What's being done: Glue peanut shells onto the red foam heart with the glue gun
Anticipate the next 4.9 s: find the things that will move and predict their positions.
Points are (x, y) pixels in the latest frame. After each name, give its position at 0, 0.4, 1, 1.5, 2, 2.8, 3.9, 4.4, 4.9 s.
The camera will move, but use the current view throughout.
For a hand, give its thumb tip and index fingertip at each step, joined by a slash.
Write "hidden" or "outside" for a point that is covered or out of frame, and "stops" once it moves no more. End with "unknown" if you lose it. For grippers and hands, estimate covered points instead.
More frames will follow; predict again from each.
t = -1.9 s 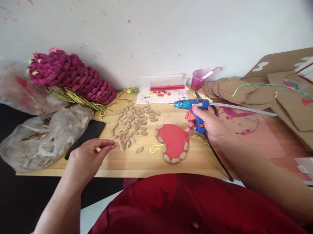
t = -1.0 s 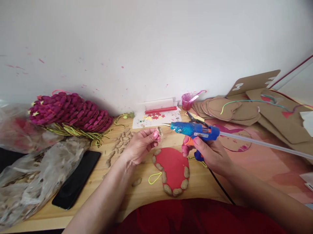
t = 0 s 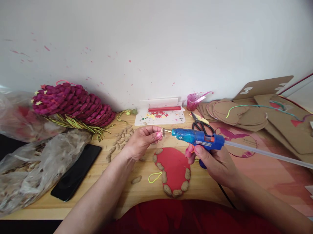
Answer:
left hand: (165, 134)/(161, 133) (165, 135)/(162, 134) (165, 135)/(161, 134) (165, 135)/(162, 134) (164, 136)/(162, 137) (163, 135)/(160, 136) (160, 131)/(158, 134) stops

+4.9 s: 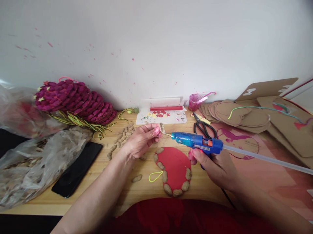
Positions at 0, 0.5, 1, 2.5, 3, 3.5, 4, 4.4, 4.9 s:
blue hot glue gun: (198, 142) (197, 142) (199, 141) (193, 133) stops
peanut shell: (162, 128) (162, 128) (162, 128) (171, 149) stops
left hand: (161, 129)/(159, 132) (161, 129)/(159, 133) (161, 129)/(159, 132) (169, 150)/(169, 151) (168, 149)/(169, 150) (168, 149)/(168, 150) (165, 147)/(168, 146) (168, 147)/(170, 147) (168, 147)/(169, 149)
right hand: (192, 149)/(194, 159) (192, 149)/(194, 158) (193, 148)/(194, 157) (187, 132)/(185, 143) stops

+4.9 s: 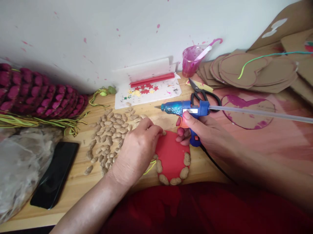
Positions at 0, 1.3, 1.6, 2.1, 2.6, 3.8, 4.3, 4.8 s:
blue hot glue gun: (189, 111) (188, 110) (187, 110) (190, 110) (189, 109) (192, 107) (189, 106) (193, 106)
left hand: (159, 132)/(161, 134) (149, 146)/(161, 133) (168, 151)/(166, 133) (170, 150)/(163, 136) (173, 151)/(163, 138) (81, 154)/(88, 159) (88, 147)/(93, 141) (85, 142)/(91, 140)
right hand: (181, 111)/(179, 125) (180, 111)/(181, 122) (180, 112)/(180, 122) (179, 113)/(180, 122) (178, 113)/(182, 121) (182, 108)/(184, 118) stops

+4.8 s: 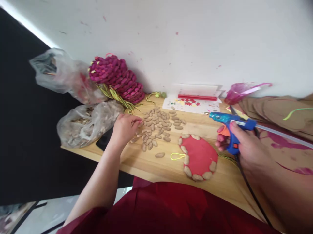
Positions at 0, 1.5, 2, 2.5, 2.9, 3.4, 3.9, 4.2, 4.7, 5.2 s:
peanut shell with dark inside: hidden hidden (156, 145) (166, 145) (168, 145) (171, 147) (175, 149) (175, 149) (175, 149) (176, 146)
left hand: (139, 121)/(141, 122) (162, 141)/(160, 143) (158, 145)/(162, 143) (167, 146)/(168, 144) (168, 145)/(167, 144) (184, 164)/(185, 163) (158, 135)/(158, 141) (162, 139)/(158, 148) (167, 140)/(161, 137) (172, 146)/(172, 144)

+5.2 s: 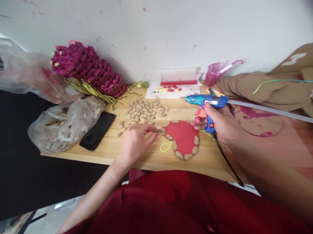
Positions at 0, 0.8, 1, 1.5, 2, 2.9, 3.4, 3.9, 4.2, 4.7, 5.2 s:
blue hot glue gun: (208, 103) (213, 102) (214, 101) (222, 97) (223, 101) (216, 111) (216, 110) (216, 109) (216, 109) (215, 110) (213, 113)
peanut shell with dark inside: (160, 131) (200, 115) (203, 113) (190, 106) (177, 97) (178, 101) (179, 101) (179, 101) (179, 100) (177, 98) (174, 96)
left hand: (157, 133)/(156, 131) (200, 119)/(199, 114) (204, 118)/(201, 113) (189, 107)/(185, 107) (176, 98)/(173, 103) (176, 101)/(176, 101) (177, 101)/(176, 102) (176, 101)/(175, 103) (176, 101)/(175, 102) (175, 99)/(173, 101) (172, 97)/(169, 100)
right hand: (203, 101)/(200, 113) (197, 115)/(196, 114) (199, 115)/(197, 117) (208, 103)/(205, 113) (213, 107)/(207, 118) (204, 117)/(203, 125) (205, 117)/(205, 126) (204, 116)/(204, 125) (205, 117)/(204, 125) (204, 117)/(204, 126) (202, 120)/(203, 128)

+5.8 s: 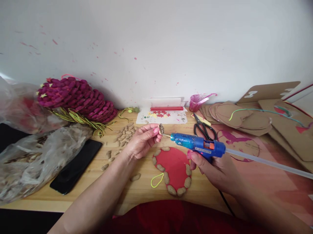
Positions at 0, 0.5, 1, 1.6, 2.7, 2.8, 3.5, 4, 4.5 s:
blue hot glue gun: (198, 144) (199, 143) (200, 142) (198, 141) (190, 136) stops
peanut shell with dark inside: (161, 129) (161, 130) (161, 129) (162, 129) (178, 151) stops
left hand: (159, 130)/(158, 130) (159, 130)/(158, 131) (160, 130)/(158, 131) (161, 130)/(159, 132) (175, 152)/(176, 153) (175, 152)/(177, 153) (176, 151)/(177, 151) stops
right hand: (189, 151)/(193, 162) (191, 152)/(194, 162) (191, 151)/(194, 161) (190, 148)/(193, 159) (184, 137)/(182, 144) (183, 137)/(182, 143) (183, 138)/(181, 144) (183, 138)/(182, 146) (182, 139)/(182, 147)

